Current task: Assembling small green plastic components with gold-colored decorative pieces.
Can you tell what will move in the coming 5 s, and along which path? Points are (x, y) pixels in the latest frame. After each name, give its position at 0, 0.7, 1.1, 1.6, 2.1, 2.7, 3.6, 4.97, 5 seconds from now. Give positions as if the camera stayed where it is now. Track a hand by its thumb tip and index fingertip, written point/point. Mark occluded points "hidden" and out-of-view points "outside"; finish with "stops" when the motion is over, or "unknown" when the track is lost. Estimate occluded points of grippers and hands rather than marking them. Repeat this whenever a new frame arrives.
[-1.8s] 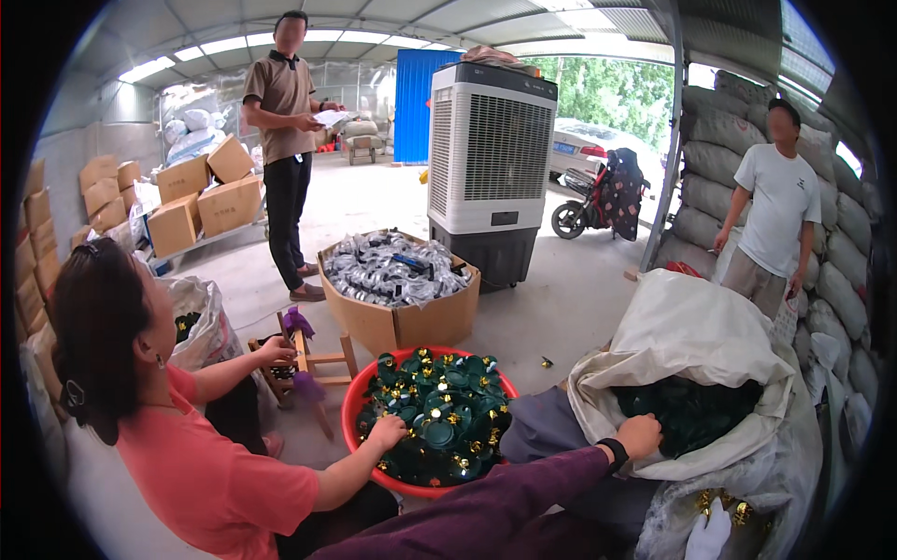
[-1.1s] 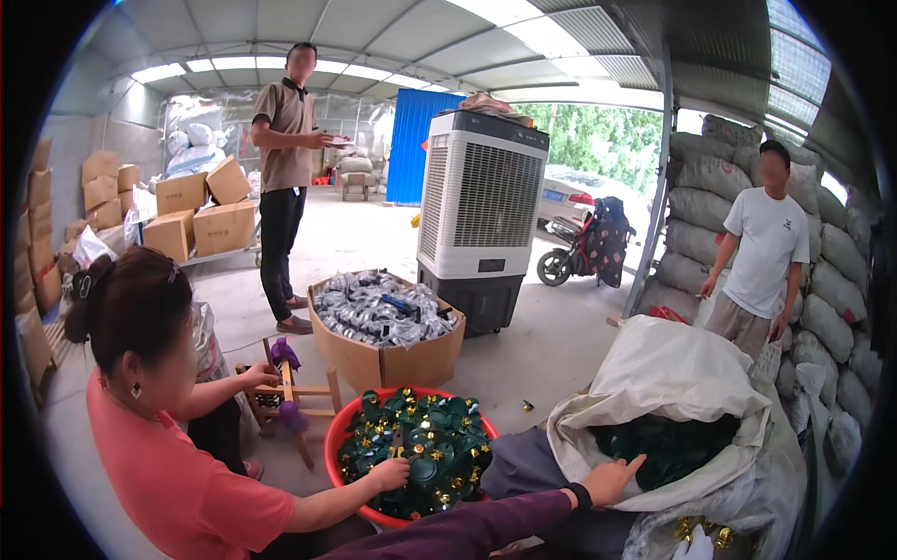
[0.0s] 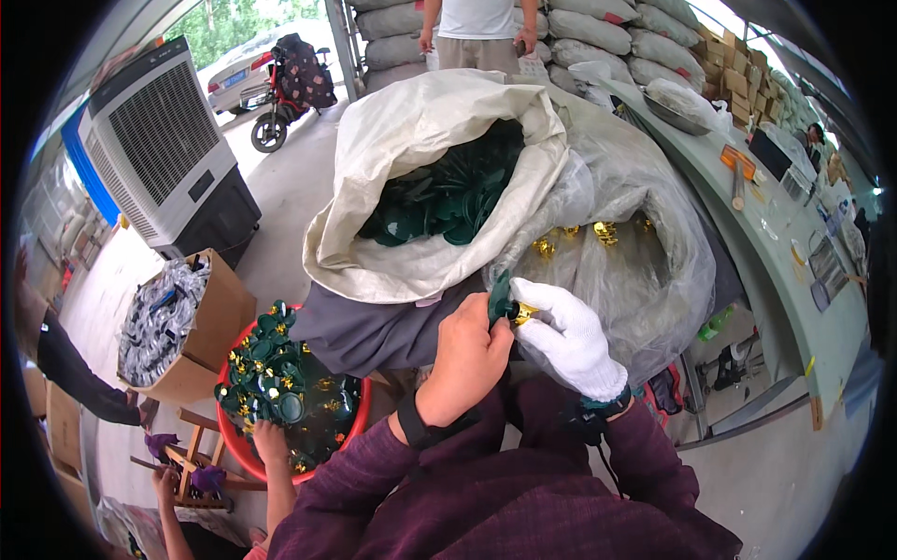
green plastic disc: (499, 298) (506, 321) (324, 307) hidden hidden hidden hidden hidden hidden
gold decorative piece: (524, 314) (399, 314) (344, 313) hidden hidden hidden hidden hidden hidden
green plastic disc: hidden hidden hidden hidden hidden (438, 260) (497, 310) (509, 325) (503, 323)
left hand: (503, 321)/(498, 310) (499, 358)/(500, 339) (334, 323)/(337, 313) (317, 296)/(313, 278) (432, 225)/(431, 224) (442, 276)/(435, 270) (499, 333)/(490, 333) (496, 354)/(501, 338) (493, 353)/(499, 334)
right hand: (525, 325)/(521, 288) (519, 343)/(513, 341) (537, 272)/(541, 254) (526, 258)/(529, 250) (536, 264)/(545, 255) (541, 272)/(540, 259) (524, 324)/(520, 306) (519, 336)/(508, 348) (516, 334)/(505, 346)

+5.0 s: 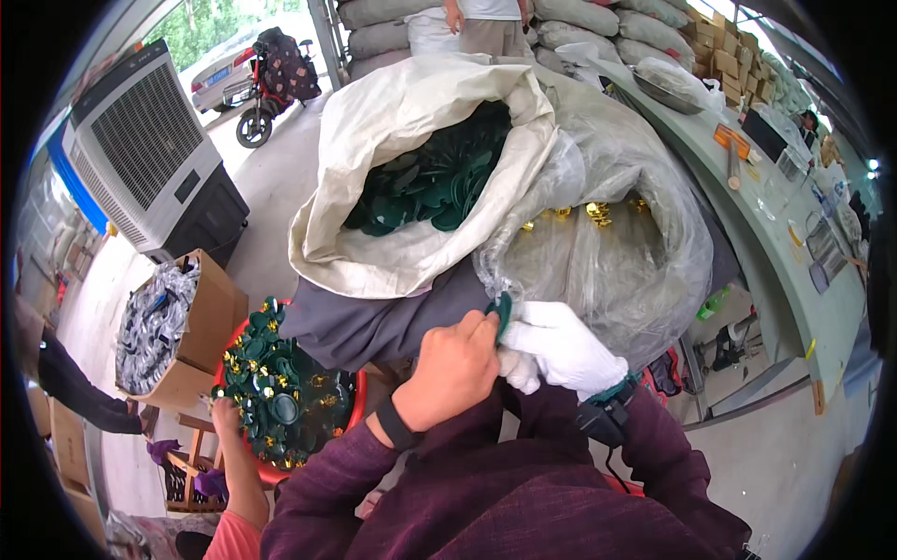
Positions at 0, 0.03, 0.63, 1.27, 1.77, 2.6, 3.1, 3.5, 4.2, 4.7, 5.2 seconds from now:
green plastic disc: (500, 314) (494, 312) (253, 343) hidden hidden hidden hidden hidden hidden hidden hidden
green plastic disc: hidden hidden hidden hidden hidden hidden (403, 257) (431, 257) (451, 284) (468, 311) (468, 312)
gold decorative piece: hidden hidden hidden hidden hidden hidden hidden hidden (488, 291) (492, 316) (487, 311)
left hand: (489, 345)/(493, 328) (485, 344)/(490, 324) (257, 349)/(239, 340) (390, 191)/(375, 172) (380, 189)/(374, 193) (425, 234)/(418, 241) (439, 262)/(439, 273) (435, 262)/(437, 268) (453, 298)/(460, 292) (471, 337)/(462, 331) (469, 340)/(459, 335)
right hand: (511, 326)/(501, 338) (508, 323)/(497, 335) (514, 242)/(523, 229) (527, 255)/(530, 250) (523, 240)/(531, 234) (526, 230)/(535, 226) (535, 246)/(538, 226) (544, 270)/(550, 257) (498, 298)/(480, 285) (491, 329)/(482, 299) (487, 327)/(482, 296)

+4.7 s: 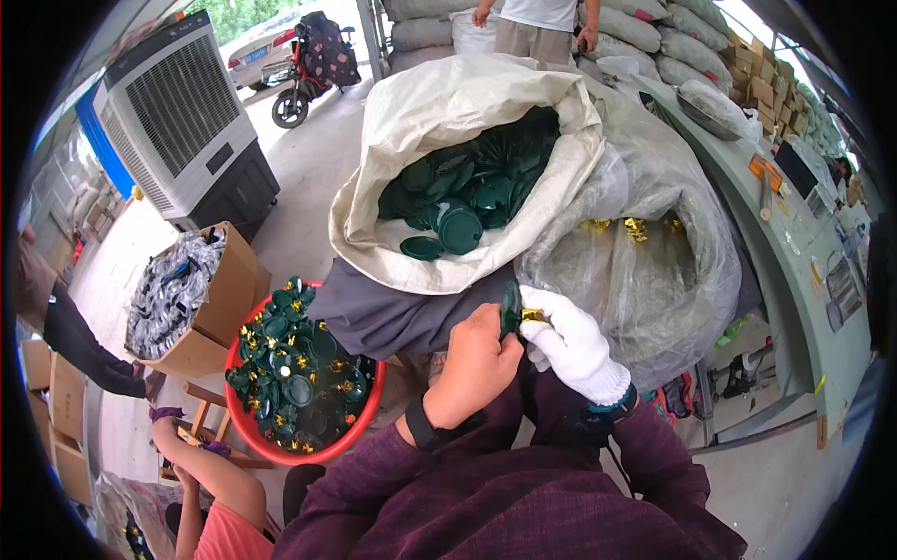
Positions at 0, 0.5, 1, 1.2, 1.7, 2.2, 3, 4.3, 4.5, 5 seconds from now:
green plastic disc: (510, 308) (508, 309) (509, 328) (520, 317) (528, 326) (491, 324) (291, 275) hidden hidden hidden
gold decorative piece: (533, 315) (527, 310) (533, 329) (545, 317) (545, 335) (501, 327) hidden hidden hidden hidden
left hand: (511, 334)/(502, 327) (506, 337)/(497, 330) (516, 350)/(523, 342) (522, 340)/(514, 336) (525, 356)/(520, 345) (487, 341)/(492, 319) (292, 286)/(280, 271) (469, 256)/(467, 243) (483, 263)/(474, 259) (464, 276)/(460, 273)
right hand: (530, 328)/(524, 298) (526, 326)/(524, 295) (533, 343)/(524, 315) (548, 328)/(533, 306) (547, 341)/(540, 310) (520, 314)/(517, 332) (627, 231)/(626, 223) (623, 254)/(626, 243) (626, 259)/(624, 247) (626, 264)/(630, 252)

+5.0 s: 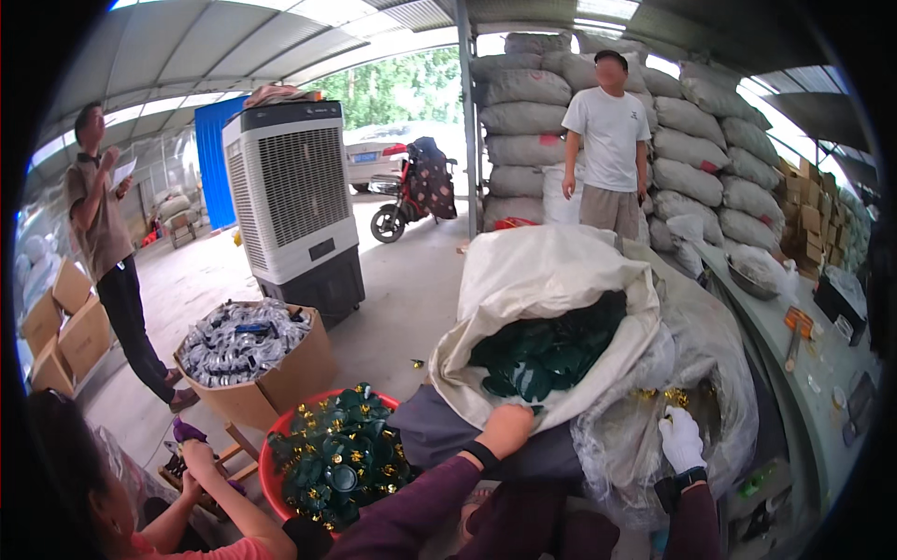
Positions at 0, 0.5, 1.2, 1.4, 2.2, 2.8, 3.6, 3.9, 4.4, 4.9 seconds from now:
green plastic disc: (534, 409) (579, 440) (581, 457) (530, 439) hidden hidden hidden hidden hidden hidden
gold decorative piece: (667, 416) (600, 453) (557, 452) (542, 451) hidden hidden hidden hidden hidden hidden
green plastic disc: hidden hidden hidden hidden hidden hidden (516, 418) (514, 406) (565, 430) (581, 458)
gold decorative piece: hidden hidden hidden hidden hidden hidden (643, 390) (644, 411) (617, 451) (601, 469)
left hand: (525, 423)/(522, 420) (575, 456)/(571, 455) (567, 483)/(578, 463) (519, 453)/(523, 448) (494, 398)/(502, 385) (526, 420)/(525, 415) (513, 432)/(510, 425) (512, 417)/(510, 409) (565, 438)/(560, 435) (577, 471)/(576, 467)
right hand: (662, 424)/(667, 414) (598, 461)/(596, 441) (589, 465)/(583, 476) (585, 439)/(578, 444) (637, 402)/(637, 394) (649, 394)/(656, 384) (638, 412)/(642, 400) (638, 413)/(640, 404) (616, 454)/(608, 444) (596, 477)/(597, 456)

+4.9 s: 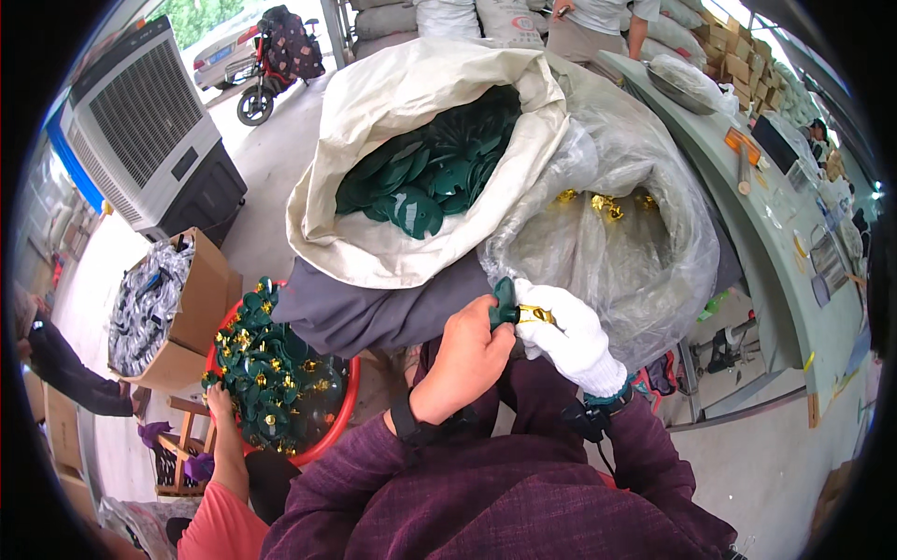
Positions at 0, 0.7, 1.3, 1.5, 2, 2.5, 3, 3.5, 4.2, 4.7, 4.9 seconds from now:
green plastic disc: (503, 304) (502, 315) (389, 292) (237, 325) hidden hidden hidden hidden hidden hidden hidden
gold decorative piece: (534, 315) (528, 326) (408, 300) (248, 315) hidden hidden hidden hidden hidden hidden hidden
green plastic disc: hidden hidden hidden hidden hidden hidden (467, 233) (483, 283) (463, 283) (504, 308) (503, 313)
gold decorative piece: hidden hidden hidden hidden hidden hidden hidden (523, 275) (539, 300) (526, 323) (528, 323)
left hand: (503, 322)/(501, 315) (500, 339)/(497, 325) (390, 319)/(384, 300) (251, 328)/(245, 317) (366, 242)/(367, 228) (424, 209)/(415, 198) (476, 243)/(469, 238) (475, 277)/(505, 266) (478, 292)/(489, 280) (502, 333)/(493, 324) (503, 337)/(493, 328)
right hand: (529, 326)/(524, 298) (520, 338)/(517, 304) (517, 316)/(513, 297) (563, 269)/(556, 261) (565, 253)/(567, 233) (587, 240)/(582, 225) (563, 256)/(551, 238) (536, 287)/(540, 248) (533, 318)/(532, 276) (521, 343)/(521, 303) (523, 344)/(523, 306)

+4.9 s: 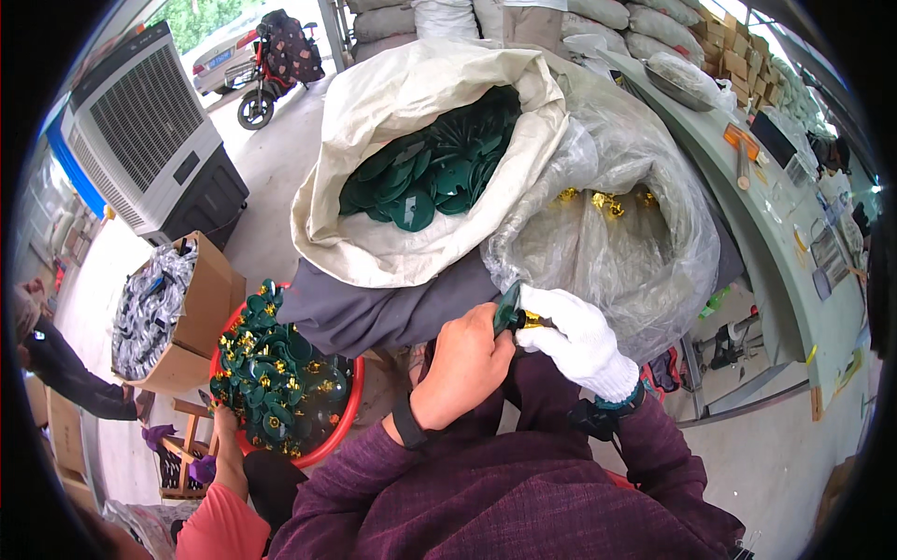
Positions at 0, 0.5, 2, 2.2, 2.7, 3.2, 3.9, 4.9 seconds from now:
green plastic disc: hidden hidden hidden hidden hidden (395, 224) (497, 301) (217, 354)
gold decorative piece: hidden hidden hidden hidden hidden (610, 223) (524, 310) (234, 351)
left hand: (507, 333)/(497, 325) (505, 342)/(498, 331) (382, 230)/(377, 223) (419, 217)/(397, 207) (421, 209)/(388, 200) (403, 237)/(380, 213) (495, 321)/(487, 314) (227, 348)/(222, 355)
right hand: (527, 340)/(526, 302) (524, 340)/(521, 311) (599, 215)/(599, 200) (608, 221)/(608, 206) (603, 230)/(607, 224) (605, 230)/(613, 212) (515, 325)/(515, 282) (601, 204)/(605, 192)

